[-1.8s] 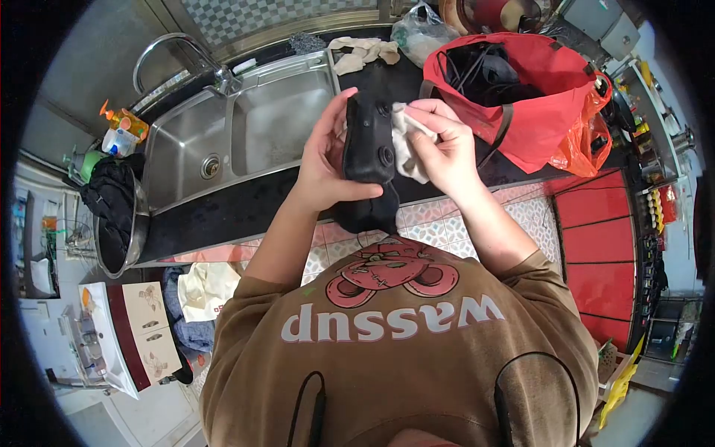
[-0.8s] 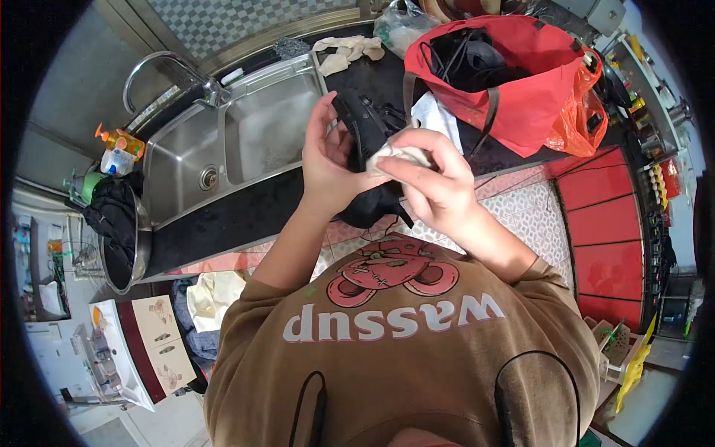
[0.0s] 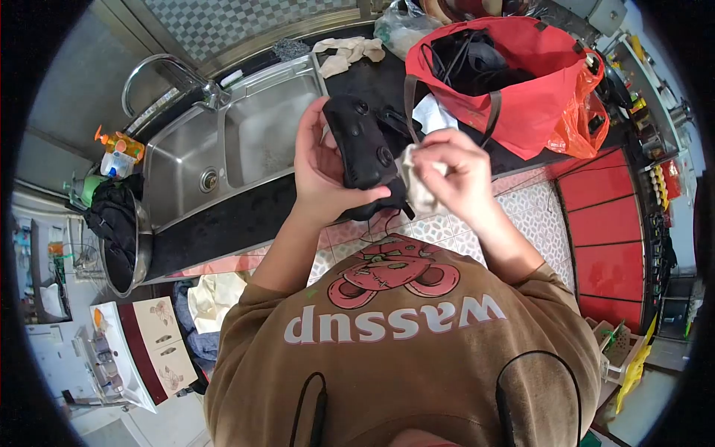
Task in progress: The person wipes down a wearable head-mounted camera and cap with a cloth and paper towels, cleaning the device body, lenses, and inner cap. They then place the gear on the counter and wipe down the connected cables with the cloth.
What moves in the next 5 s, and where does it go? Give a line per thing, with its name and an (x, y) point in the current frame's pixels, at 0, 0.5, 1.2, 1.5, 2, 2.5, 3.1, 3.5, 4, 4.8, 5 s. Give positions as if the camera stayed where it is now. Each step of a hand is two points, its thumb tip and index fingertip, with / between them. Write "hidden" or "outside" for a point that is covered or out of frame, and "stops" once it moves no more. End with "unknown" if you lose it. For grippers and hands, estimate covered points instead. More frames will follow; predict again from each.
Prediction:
black cap with mounted camera: (364, 154) (377, 164) (378, 169) (369, 165) (383, 170) (392, 177) (375, 163) (383, 155) (365, 152) (353, 158) (344, 156)
beige cleaning cloth: (416, 181) (406, 144) (406, 155) (416, 170) (430, 174) (440, 165) (419, 210) (427, 189) (384, 186) (385, 195) (391, 201)
left hand: (389, 194)/(325, 97) (395, 218)/(351, 103) (398, 226)/(355, 103) (384, 232)/(346, 104) (399, 231)/(358, 107) (402, 248)/(367, 110) (393, 232)/(358, 103) (404, 207)/(357, 94) (392, 188)/(338, 111) (379, 188)/(335, 114) (370, 197)/(317, 119)
right hand: (423, 164)/(420, 151) (421, 158)/(404, 154) (432, 150)/(410, 143) (436, 155)/(420, 143) (431, 171)/(422, 139) (429, 150)/(428, 137) (424, 198)/(409, 184) (430, 192)/(425, 174) (402, 206)/(384, 187) (401, 199)/(385, 187) (407, 207)/(395, 202)

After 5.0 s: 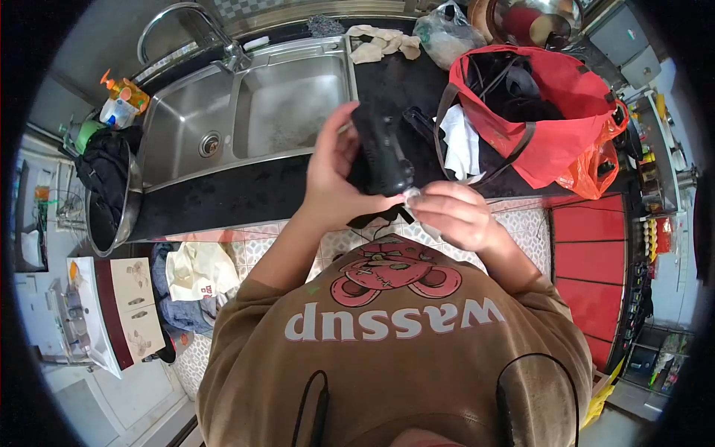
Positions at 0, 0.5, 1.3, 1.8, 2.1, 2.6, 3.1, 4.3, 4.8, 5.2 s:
black cap with mounted camera: (382, 154) (335, 185) (418, 194) (473, 202) (462, 195) (467, 205) (467, 196) (465, 197) (385, 208) (331, 217)
beige cleaning cloth: (420, 210) (398, 144) stops
white paper towel: (460, 143) (460, 143) (491, 173) (587, 158) (610, 176) (629, 182) (592, 151) (613, 249) (502, 186) (463, 132)
left hand: (400, 202)/(362, 108) (348, 236)/(306, 130) (441, 228)/(452, 102) (464, 251)/(489, 134) (464, 230)/(472, 113) (467, 242)/(482, 125) (449, 250)/(471, 130) (448, 256)/(465, 118) (381, 262)/(363, 141) (331, 271)/(295, 158)
right hand: (430, 218)/(421, 211) (421, 141)/(420, 129) (467, 243)/(481, 192) (532, 217)/(511, 127) (518, 249)/(508, 147) (506, 191)/(505, 118) (547, 154)/(526, 133) (514, 214)/(511, 195) (451, 199)/(445, 182) (477, 154)/(488, 140)

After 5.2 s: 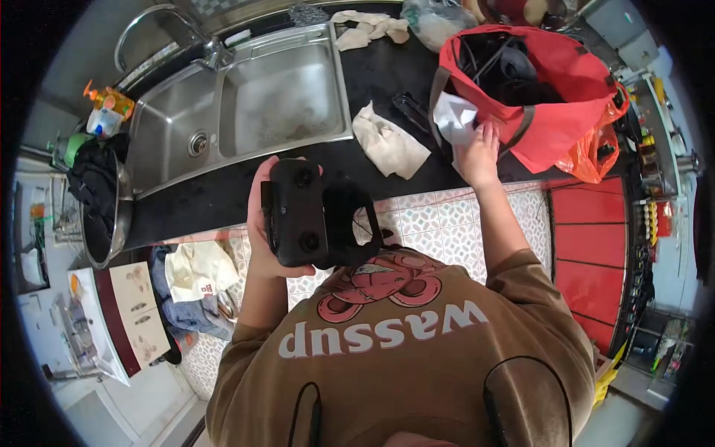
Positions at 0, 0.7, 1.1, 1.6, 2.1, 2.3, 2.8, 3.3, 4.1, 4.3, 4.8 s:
black cap with mounted camera: (313, 217) (291, 221) (326, 180) (408, 176) (417, 193) (424, 195) (429, 209) (434, 213) (355, 195) (316, 175) (352, 154)
beige cleaning cloth: (389, 143) (389, 143) (389, 143) (389, 143) (389, 143) (389, 143) (389, 143) (389, 143) (389, 143) (371, 140) (450, 90)
white paper towel: (454, 117) (466, 160) stops
black camera lens cover: (412, 113) (410, 105) (439, 124) (495, 188) (526, 199) (483, 181) (478, 234) (469, 228) (345, 179) (282, 139) (308, 64)
left hand: (316, 274)/(273, 156) (305, 276)/(255, 166) (336, 243)/(292, 114) (408, 245)/(395, 94) (418, 259)/(418, 119) (425, 265)/(424, 118) (429, 275)/(424, 127) (430, 267)/(437, 150) (360, 240)/(320, 132) (248, 146)/(276, 106) (235, 93)/(346, 61)
right hand: (471, 138)/(482, 124) (427, 128)/(427, 126) (483, 149)/(474, 138) (558, 173)/(542, 166) (568, 243)/(601, 155) (473, 271)/(468, 267) (466, 292)/(526, 175) (463, 306)/(502, 142) (451, 137)/(452, 103) (392, 150)/(383, 133) (452, 99)/(453, 76)

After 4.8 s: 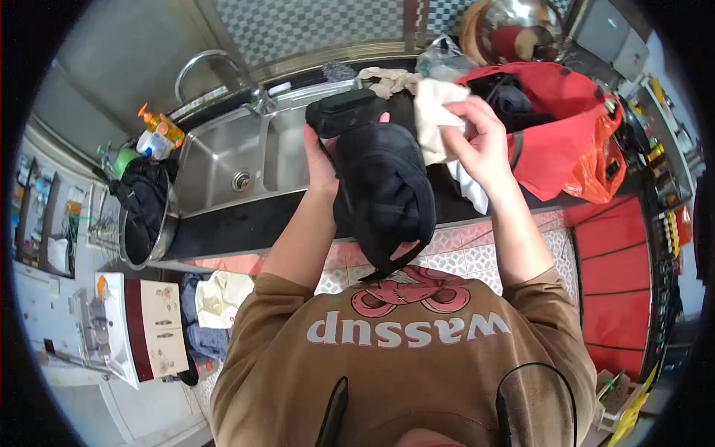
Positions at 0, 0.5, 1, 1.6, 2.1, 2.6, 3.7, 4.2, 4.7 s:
black cap with mounted camera: (378, 177) (417, 179) (415, 183) (419, 196) (413, 193) (362, 190) (382, 234) (359, 214) (360, 212)
beige cleaning cloth: (436, 117) (466, 133) (451, 123) (445, 136) (437, 142) (425, 156) (422, 151) (384, 193) (395, 183)
black camera lens cover: (344, 110) (405, 111) (399, 115) (402, 128) (398, 124) (331, 140) (343, 180) (347, 157) (357, 164)
left hand: (293, 125)/(371, 108) (380, 118)/(410, 105) (376, 126)/(405, 111) (385, 124)/(417, 118) (373, 130)/(410, 119) (281, 180)/(337, 129) (301, 206)/(363, 173) (313, 186)/(353, 148) (319, 213)/(361, 134)
right hand: (448, 130)/(448, 113) (456, 137)/(461, 124) (455, 134)/(461, 123) (442, 159)/(429, 144) (463, 153)/(436, 141) (430, 157)/(428, 149) (419, 170)/(410, 155) (395, 185)/(397, 158) (403, 194)/(405, 178)

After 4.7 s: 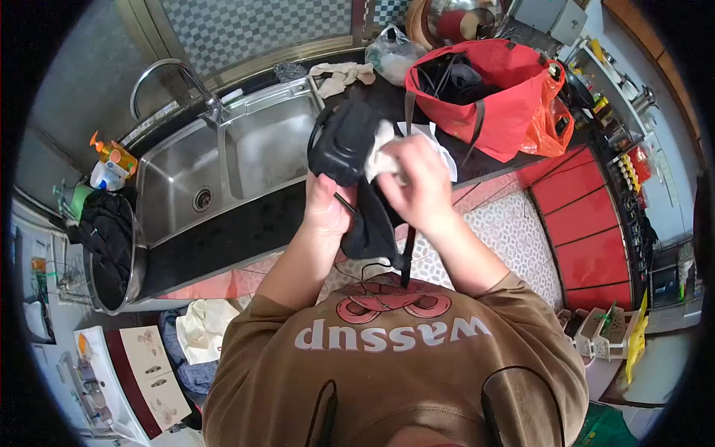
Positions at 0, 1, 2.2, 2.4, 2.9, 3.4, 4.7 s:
black cap with mounted camera: (357, 184) (320, 191) (433, 193) (510, 208) (594, 247) (614, 223) (637, 196)
beige cleaning cloth: (382, 154) (343, 161) (380, 157) (384, 157) (384, 157) hidden hidden
black camera lens cover: (349, 136) (287, 137) (435, 131) (522, 155) (613, 218) (621, 202) (643, 189)
left hand: (323, 186)/(342, 112) (234, 173)/(310, 126) (383, 128)/(450, 124) (492, 142)/(518, 148) (612, 226)/(610, 207) (619, 209)/(619, 204) (640, 183)/(642, 183)
right hand: (389, 166)/(391, 148) (360, 177)/(347, 157) (471, 190)/(464, 186) (549, 209)/(540, 213) (610, 257)/(602, 264) (623, 231)/(619, 237) (642, 203)/(641, 202)

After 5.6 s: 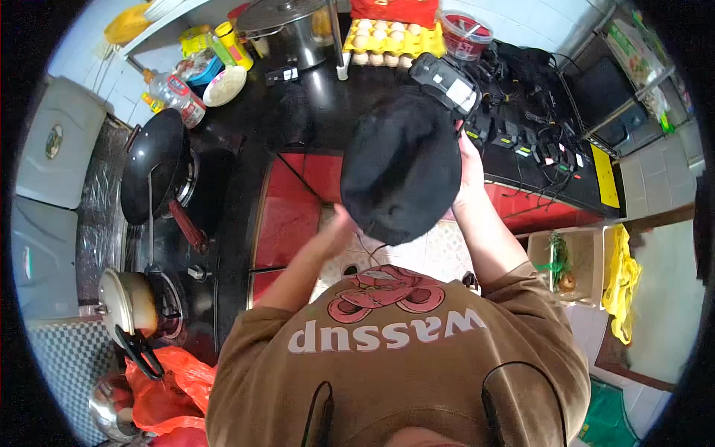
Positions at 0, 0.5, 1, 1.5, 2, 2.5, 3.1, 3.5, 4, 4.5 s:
black cap with mounted camera: (404, 159) (391, 108) (372, 117) (374, 119) (390, 122) stops
black camera cable: (369, 250) (353, 223) (336, 236) (331, 230) (364, 233) (487, 214) (372, 182) (457, 132) (469, 242) (461, 210)
left hand: (336, 190)/(364, 193) (338, 274)/(337, 275) (314, 300)/(321, 306) (313, 297)/(325, 308) (315, 161)/(339, 163) (404, 267)/(401, 273) (284, 258)/(281, 281) (326, 219)/(329, 259) (451, 245)/(447, 238) (427, 319)/(406, 328)
right hand: (460, 127)/(432, 118) (430, 85)/(408, 81) (407, 99)/(390, 96) (408, 99)/(393, 104) (366, 263)/(358, 259) (596, 136)/(598, 142) (515, 199)/(510, 195) (431, 238)/(417, 237) (409, 284)/(419, 281) (465, 186)/(480, 175)

